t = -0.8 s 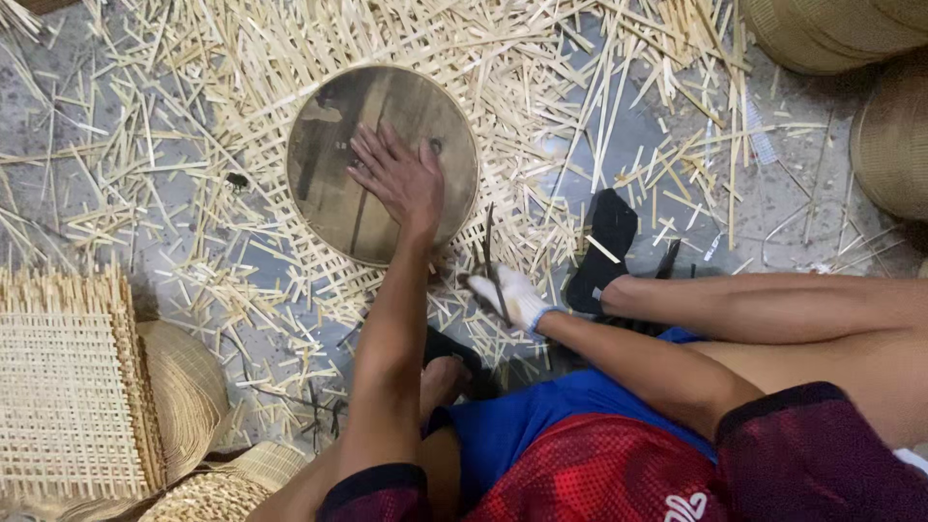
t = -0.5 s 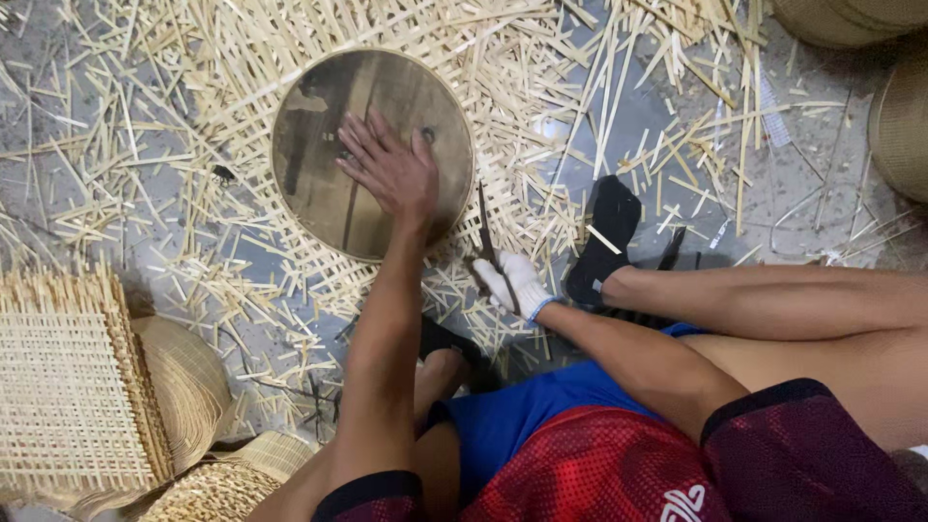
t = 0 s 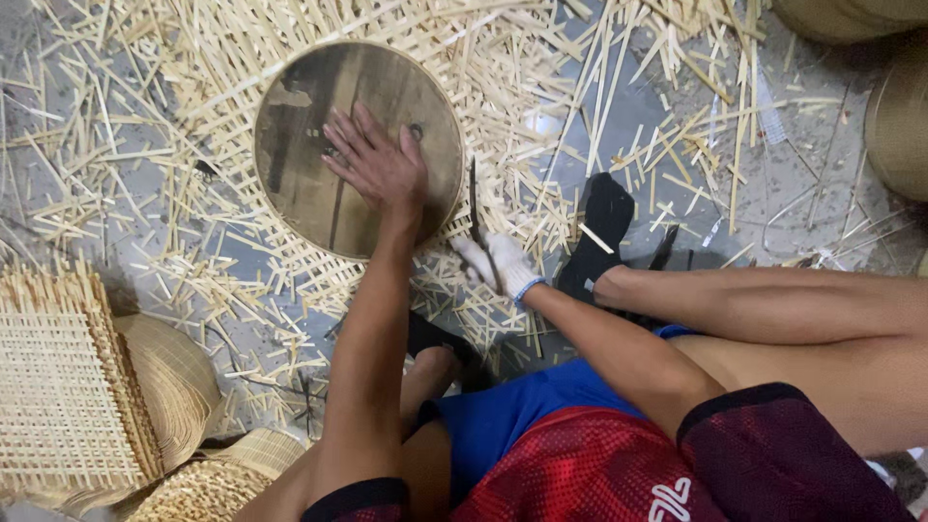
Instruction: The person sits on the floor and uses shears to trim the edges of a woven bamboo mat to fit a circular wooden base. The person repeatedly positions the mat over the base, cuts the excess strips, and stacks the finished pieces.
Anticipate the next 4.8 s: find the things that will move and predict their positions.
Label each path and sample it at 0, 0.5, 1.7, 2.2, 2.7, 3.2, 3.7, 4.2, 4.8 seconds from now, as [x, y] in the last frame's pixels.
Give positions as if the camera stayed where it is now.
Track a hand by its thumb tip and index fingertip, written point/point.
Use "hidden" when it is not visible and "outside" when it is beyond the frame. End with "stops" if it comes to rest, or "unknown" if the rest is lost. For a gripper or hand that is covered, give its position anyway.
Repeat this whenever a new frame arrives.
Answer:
dark metal shears: [477, 228] [481, 233] [483, 192] [486, 180] [488, 156] [481, 135] [475, 119] [469, 102] [462, 81]
left hand: [404, 129]/[354, 104] [402, 133]/[353, 111] [410, 141]/[362, 114] [409, 146]/[365, 119] [415, 148]/[370, 122] [421, 147]/[374, 121] [425, 156]/[378, 130] [429, 157]/[383, 132] [441, 158]/[386, 128]
right hand: [456, 244]/[470, 256] [464, 250]/[477, 267] [466, 211]/[495, 227] [474, 199]/[501, 211] [480, 177]/[504, 189] [480, 157]/[504, 162] [476, 139]/[498, 143] [472, 119]/[502, 117] [464, 95]/[492, 87]

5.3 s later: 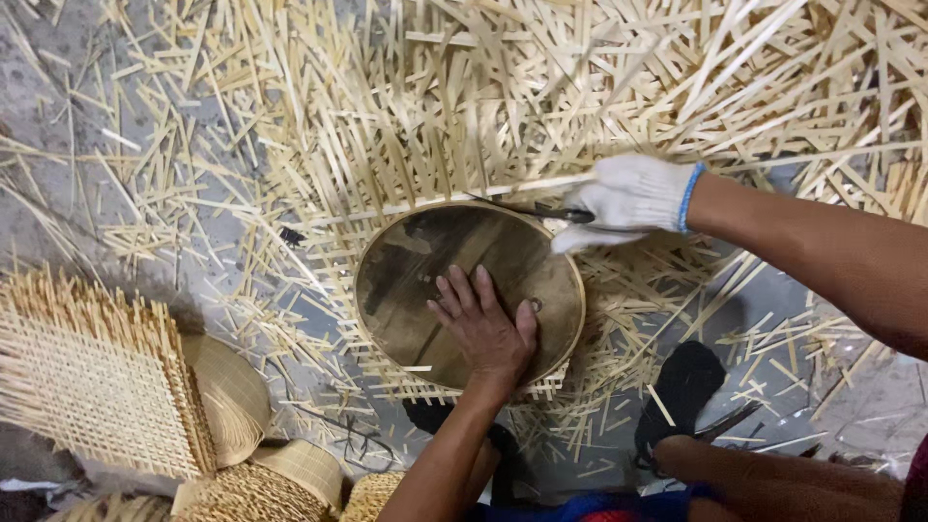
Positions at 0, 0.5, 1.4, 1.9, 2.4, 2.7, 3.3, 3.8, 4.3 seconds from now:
dark metal shears: [551, 212] [542, 202] [492, 187] [469, 188] [458, 196] outside [718, 275] [717, 264] [742, 265]
small black clip: [290, 236] [290, 236] [290, 236] [290, 236] [290, 236] [290, 236] [290, 236] [312, 200] [289, 294]
left hand: [526, 302]/[479, 270] [529, 302]/[483, 270] [535, 301]/[490, 269] [539, 301]/[493, 269] [539, 308]/[494, 277] [549, 305]/[500, 274] [533, 290]/[499, 258] [306, 186]/[306, 191] [269, 258]/[261, 251]
right hand: [562, 252]/[596, 220] [555, 237]/[597, 193] [505, 211]/[539, 164] [491, 211]/[527, 158] [470, 199]/[497, 169] outside [694, 305]/[724, 309] [670, 286]/[681, 287] [671, 289]/[675, 279]

